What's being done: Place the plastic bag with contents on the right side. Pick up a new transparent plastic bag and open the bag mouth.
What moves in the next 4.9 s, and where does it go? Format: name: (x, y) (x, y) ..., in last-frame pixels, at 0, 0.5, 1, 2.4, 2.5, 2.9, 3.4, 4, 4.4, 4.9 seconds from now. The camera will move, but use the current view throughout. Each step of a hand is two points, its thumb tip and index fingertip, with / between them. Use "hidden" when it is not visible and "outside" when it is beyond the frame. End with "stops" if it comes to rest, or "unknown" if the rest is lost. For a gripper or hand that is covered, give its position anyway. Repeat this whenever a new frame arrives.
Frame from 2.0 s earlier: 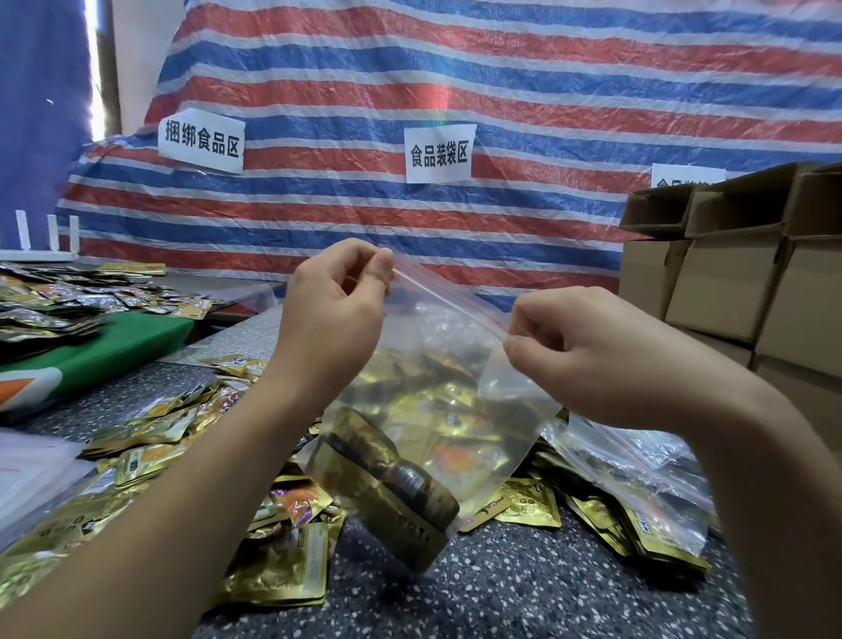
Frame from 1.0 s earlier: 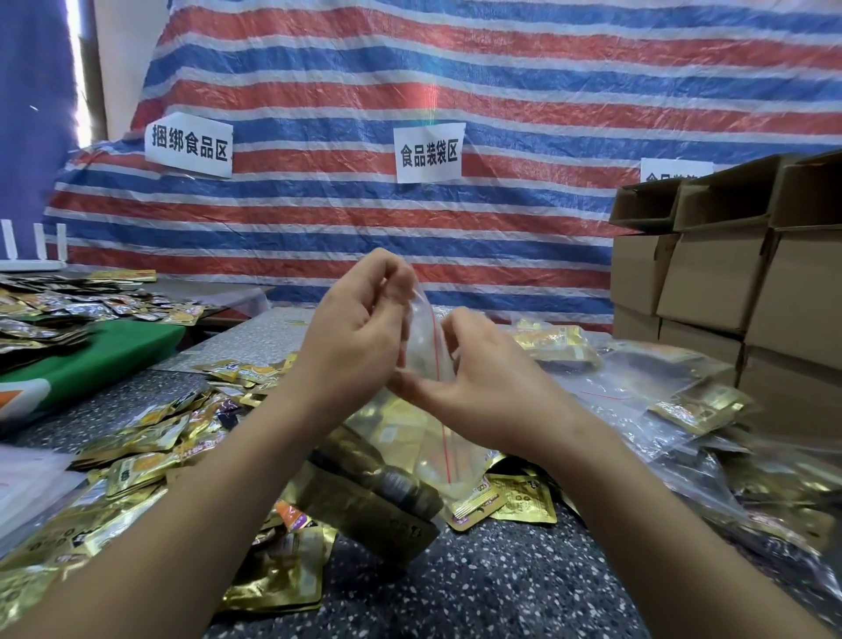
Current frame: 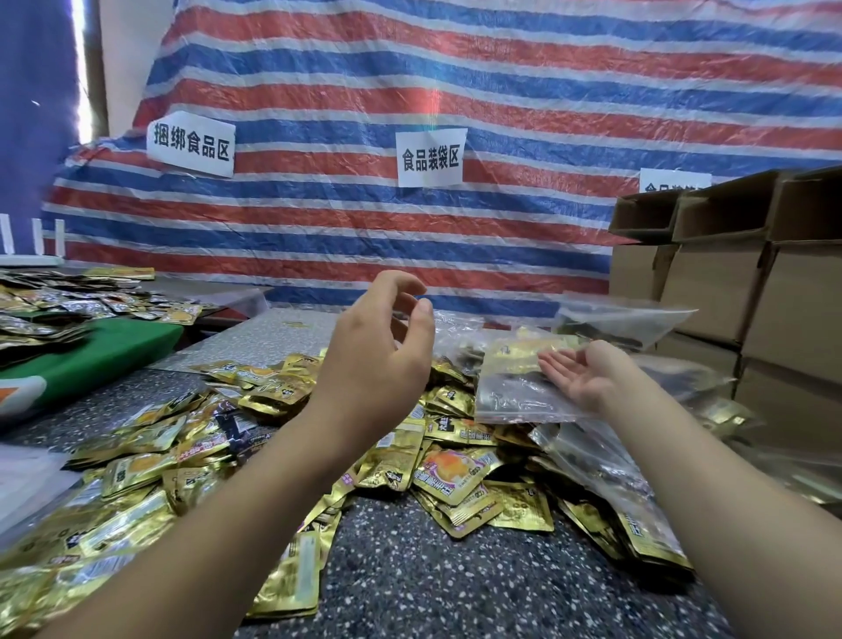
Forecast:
clear zip bag prefilled with gold packets: (616, 323) (558, 318) stops
clear zip bag with red seal line: hidden hidden hidden hidden hidden hidden outside outside outside (407, 485)
left hand: (430, 297)/(432, 291) (430, 308)/(437, 316) (423, 322)/(391, 395) (473, 385)/(419, 450) (445, 384)/(402, 444) (204, 396)/(197, 403) (83, 488)/(8, 494) (4, 522)/outside (45, 428)/(41, 439) (453, 369)/(465, 355)
right hand: (572, 359)/(550, 355) (549, 350)/(542, 354) (509, 350)/(502, 382) (486, 361)/(480, 418) (485, 356)/(475, 418) (431, 388)/(436, 442) (413, 413)/(424, 465) (413, 419)/(425, 470) (409, 424)/(421, 474) (492, 335)/(450, 397)

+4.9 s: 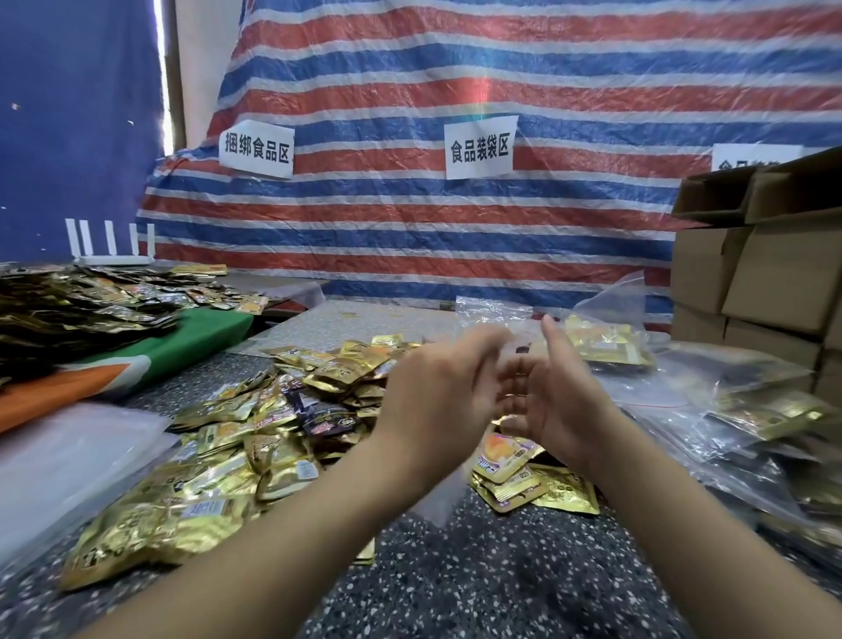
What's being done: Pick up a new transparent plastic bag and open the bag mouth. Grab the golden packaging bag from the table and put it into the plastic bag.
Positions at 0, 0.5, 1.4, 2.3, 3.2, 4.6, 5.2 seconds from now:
clear zip bag with red seal line: (454, 448) (572, 470) (535, 443) (546, 432) (549, 432) (483, 400) (452, 376)
bunch of gold and orange snack packets: (507, 472) (507, 472) (507, 472) (507, 472) (507, 472) (507, 472) (475, 493)
left hand: (498, 349)/(510, 336) (521, 376)/(541, 367) (504, 371)/(485, 380) (516, 394)/(504, 414) (476, 366)/(502, 368) (415, 336)/(399, 355) (374, 319)/(373, 332)
right hand: (537, 319)/(495, 378) (531, 344)/(522, 363) (499, 365)/(491, 370) (506, 388)/(504, 401) (535, 364)/(552, 373) (497, 414)/(492, 411) (468, 463)/(488, 474)

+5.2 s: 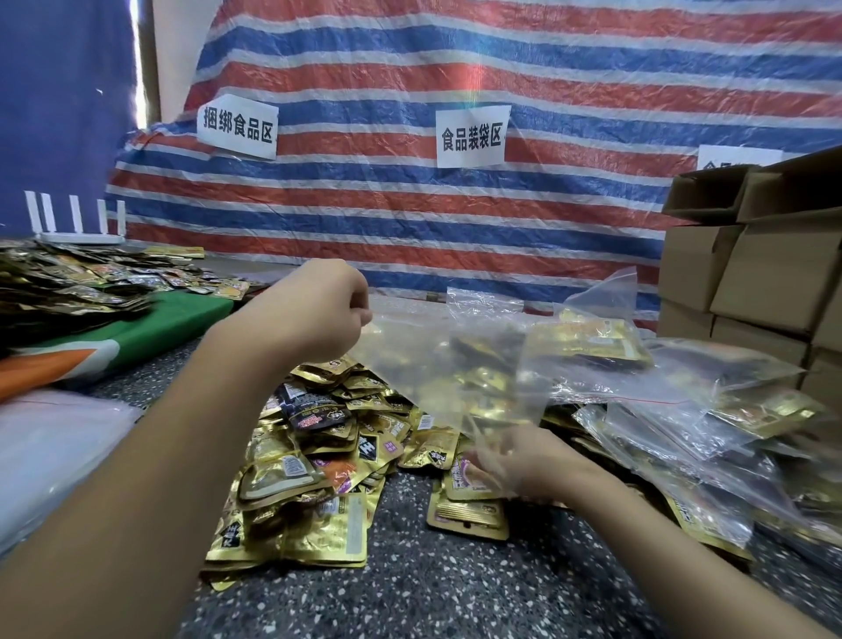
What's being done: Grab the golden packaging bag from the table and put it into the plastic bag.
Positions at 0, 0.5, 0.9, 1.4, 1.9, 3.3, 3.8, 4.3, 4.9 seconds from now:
clear zip bag with red seal line: (454, 369) (455, 368) (460, 299) (455, 441) (527, 514) (532, 427) (538, 436) (536, 438) (551, 457)
bunch of gold and orange snack packets: (471, 490) (498, 514) (516, 428) (559, 359) (524, 345) (565, 295) (562, 329) (550, 351) (553, 376)
left hand: (370, 307)/(369, 320) (378, 306)/(376, 319) (399, 277)/(367, 310) (417, 387)/(368, 370) (510, 409)/(434, 419) (486, 388)/(479, 385) (487, 361)/(482, 361) (477, 325)/(474, 318) (487, 328)/(481, 326)
right hand: (463, 459)/(483, 471) (477, 485)/(490, 475) (518, 385)/(515, 387) (575, 347)/(568, 337) (546, 329)/(529, 319) (571, 296)/(550, 272) (566, 335)/(537, 314) (545, 347)/(519, 333) (539, 357)/(528, 366)

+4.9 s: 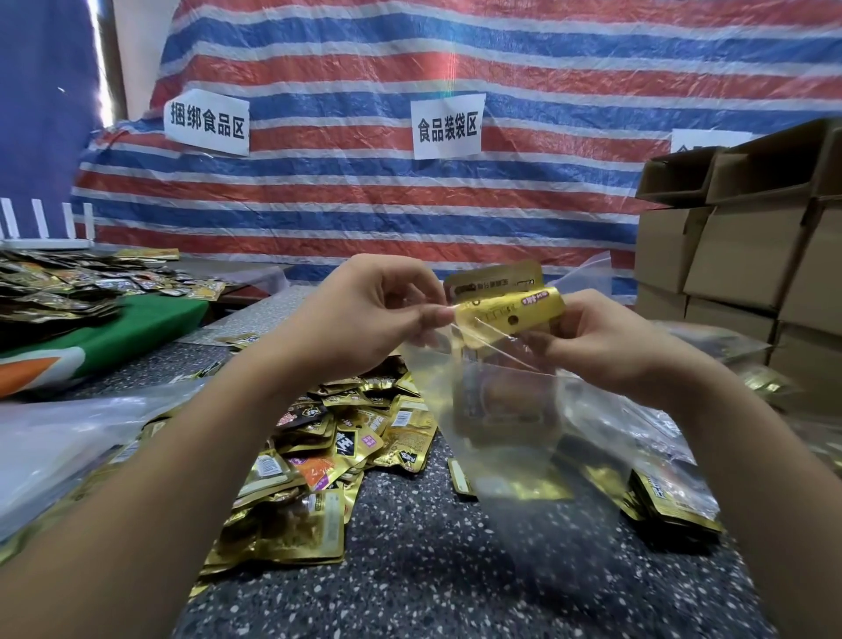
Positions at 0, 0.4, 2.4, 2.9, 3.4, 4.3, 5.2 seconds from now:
clear zip bag with red seal line: (520, 441) (547, 480) (423, 423) (411, 428) (411, 421) (419, 423) (429, 426)
bunch of gold and orange snack packets: (507, 358) (513, 439) (407, 486) (388, 497) (396, 498) (403, 496) (413, 489)
gold snack packet with barcode: (405, 437) (405, 437) hidden hidden (477, 325) (534, 226) (489, 333)
left hand: (452, 316)/(447, 314) (479, 347)/(464, 342) (453, 322)/(446, 333) (454, 319)/(445, 329) (431, 300)/(420, 316) (442, 284)/(426, 325) (421, 314)/(436, 314)
right hand: (507, 342)/(497, 352) (514, 404)/(530, 421) unknown

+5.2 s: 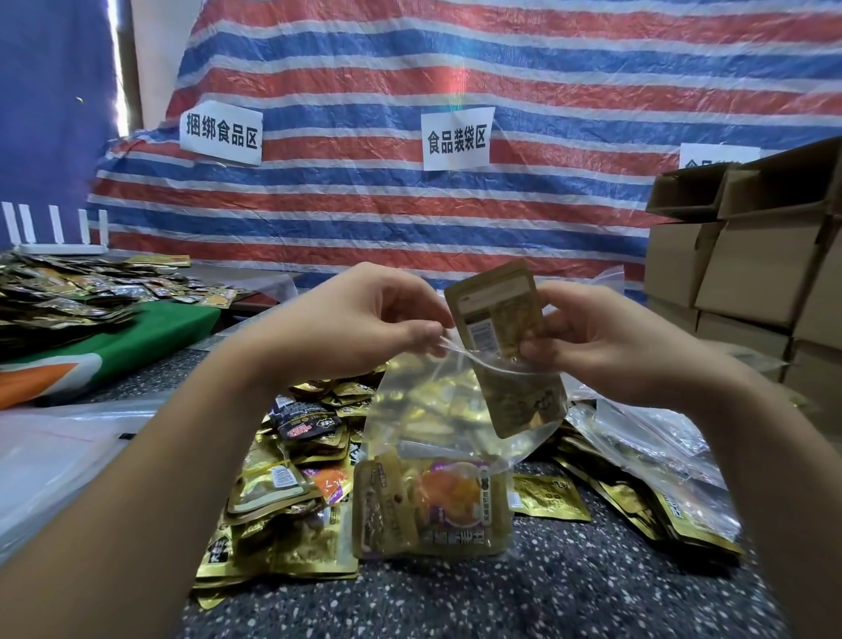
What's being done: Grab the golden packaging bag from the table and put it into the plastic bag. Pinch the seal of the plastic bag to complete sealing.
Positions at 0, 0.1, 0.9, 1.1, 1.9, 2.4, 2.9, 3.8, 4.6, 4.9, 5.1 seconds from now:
clear zip bag with red seal line: (447, 441) (447, 442) (452, 436) (459, 424) (491, 424) (498, 424) (502, 428) (461, 389) (445, 367) (451, 388) (475, 402)
bunch of gold and orange snack packets: (432, 505) (431, 505) (440, 510) (442, 506) (475, 502) (478, 509) (481, 509) (426, 477) (414, 455) (414, 470) (432, 486)
gold snack packet with barcode: (507, 348) (507, 357) (486, 389) (442, 513) (471, 511) (477, 518) (479, 516) (420, 483) (409, 462) (408, 478) (425, 492)
left hand: (441, 329)/(455, 329) (450, 345)/(461, 331) (457, 300)/(468, 304) (449, 287)/(460, 293) (460, 295)/(471, 320) (478, 285)/(483, 319) (498, 287)/(497, 316) (415, 224)/(427, 261) (372, 211)/(387, 244) (411, 237)/(423, 266) (455, 258)/(459, 292)
right hand: (519, 351)/(494, 319) (515, 359)/(491, 333) (494, 341)/(503, 367) (499, 318)/(510, 350) (509, 291)/(508, 274) (503, 300)/(511, 322) (501, 292)/(511, 316) (527, 294)/(547, 316) (548, 295)/(569, 312) (544, 326)/(557, 337) (480, 373)/(494, 356)

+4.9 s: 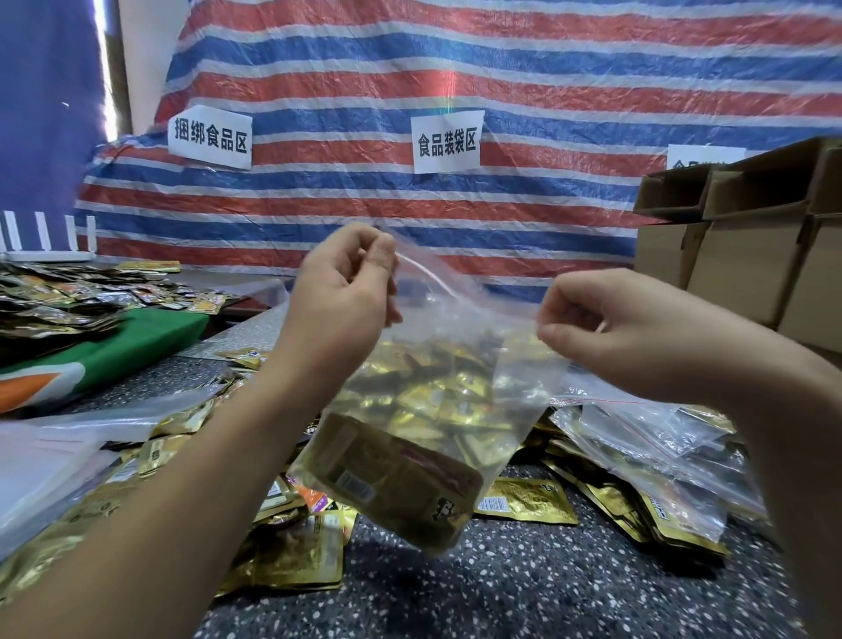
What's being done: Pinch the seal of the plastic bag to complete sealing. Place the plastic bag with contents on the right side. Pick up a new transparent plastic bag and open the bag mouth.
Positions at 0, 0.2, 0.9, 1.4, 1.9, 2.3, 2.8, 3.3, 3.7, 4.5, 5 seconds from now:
clear zip bag with red seal line: (428, 395) (449, 410) (555, 296) (638, 331) (648, 317) stops
bunch of gold and orange snack packets: (395, 478) (411, 494) (489, 303) (531, 307) (583, 312) (631, 316) stops
gold snack packet with barcode: (388, 486) (404, 501) (487, 306) hidden hidden hidden hidden hidden hidden hidden hidden
empty clear zip bag: (105, 428) (105, 428) (105, 428) (105, 428) (105, 428) (105, 428) (105, 428) (65, 453) (73, 454) (474, 501) (452, 552)
left hand: (391, 243)/(403, 271) (434, 263)/(439, 298) (434, 288)/(426, 263) (451, 300)/(456, 316) (457, 305)/(447, 343) (454, 403)/(430, 454) (374, 431)/(362, 472) (161, 420)/(122, 398) (104, 413)/(115, 433) (409, 371)/(424, 416) (387, 390)/(406, 419)
right hand: (523, 330)/(537, 341) (456, 379)/(474, 362) (566, 294)/(561, 295) (613, 334)/(601, 344) (621, 316)/(608, 325) (572, 351)/(566, 392) (494, 444)/(501, 526) (468, 463)/(481, 548) (464, 467)/(483, 547) (465, 452)/(460, 463) (453, 481)/(446, 508)

